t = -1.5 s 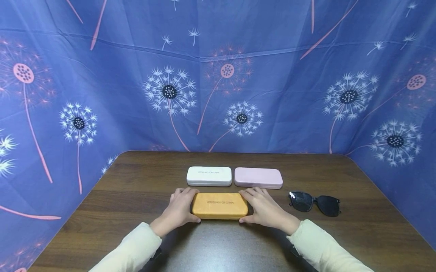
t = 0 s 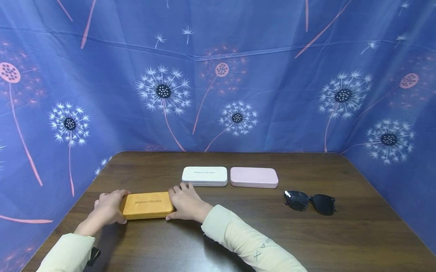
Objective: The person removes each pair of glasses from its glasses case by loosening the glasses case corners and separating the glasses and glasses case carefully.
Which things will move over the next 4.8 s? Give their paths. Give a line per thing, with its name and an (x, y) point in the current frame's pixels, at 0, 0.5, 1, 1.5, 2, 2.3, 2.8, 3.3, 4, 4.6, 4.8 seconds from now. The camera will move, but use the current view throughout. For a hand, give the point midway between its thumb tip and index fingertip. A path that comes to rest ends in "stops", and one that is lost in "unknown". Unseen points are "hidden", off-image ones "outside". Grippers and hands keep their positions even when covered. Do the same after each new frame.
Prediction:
orange glasses case: (148, 206) (145, 207) (127, 208) stops
right hand: (171, 208) (168, 212) (175, 206) (196, 191) (217, 180) (222, 178) stops

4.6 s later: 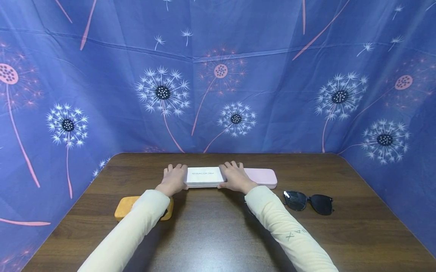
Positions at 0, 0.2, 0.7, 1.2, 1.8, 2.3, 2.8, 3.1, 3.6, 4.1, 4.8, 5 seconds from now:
white glasses case: (204, 177) (204, 178) (210, 185) (219, 197) (226, 210) (229, 215) stops
left hand: (190, 181) (190, 181) (194, 190) (202, 203) (210, 214) (211, 218) stops
right hand: (222, 178) (222, 178) (229, 186) (240, 200) (249, 213) (252, 218) (252, 218) stops

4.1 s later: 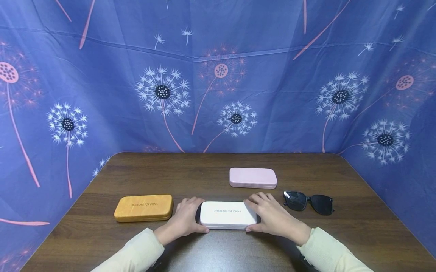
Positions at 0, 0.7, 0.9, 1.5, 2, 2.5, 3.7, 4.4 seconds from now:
right hand: (250, 218) (248, 217) (249, 217) (248, 215) (248, 213) (248, 210) (248, 199) (247, 194)

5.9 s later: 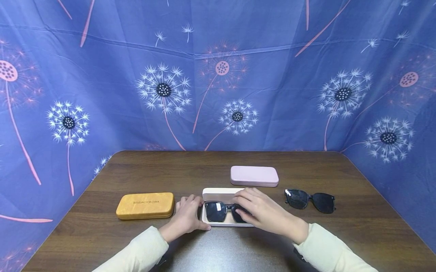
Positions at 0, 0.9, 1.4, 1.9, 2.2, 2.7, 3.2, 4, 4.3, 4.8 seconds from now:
white glasses case: (229, 207) (228, 207) (227, 207) (227, 207) (226, 205) (225, 202) (225, 202) (225, 201) (225, 201) (224, 198)

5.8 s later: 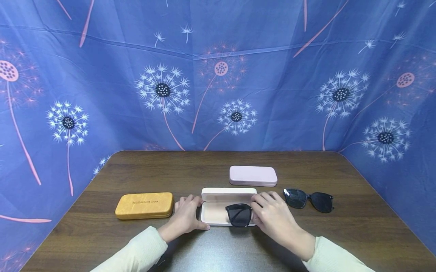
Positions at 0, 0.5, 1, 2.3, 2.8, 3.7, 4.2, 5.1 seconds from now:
black sunglasses: (249, 213) (263, 215) (276, 208) (298, 179) (301, 177) (300, 179) (300, 179) (303, 179)
right hand: (259, 211) (275, 210) (288, 205) (309, 179) (311, 178) (310, 180) (309, 180) (307, 177)

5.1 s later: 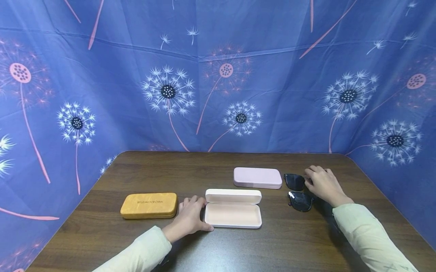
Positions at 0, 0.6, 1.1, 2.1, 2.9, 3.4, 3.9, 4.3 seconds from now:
right hand: (313, 180) (297, 177) (280, 181) (256, 192) (253, 196) stops

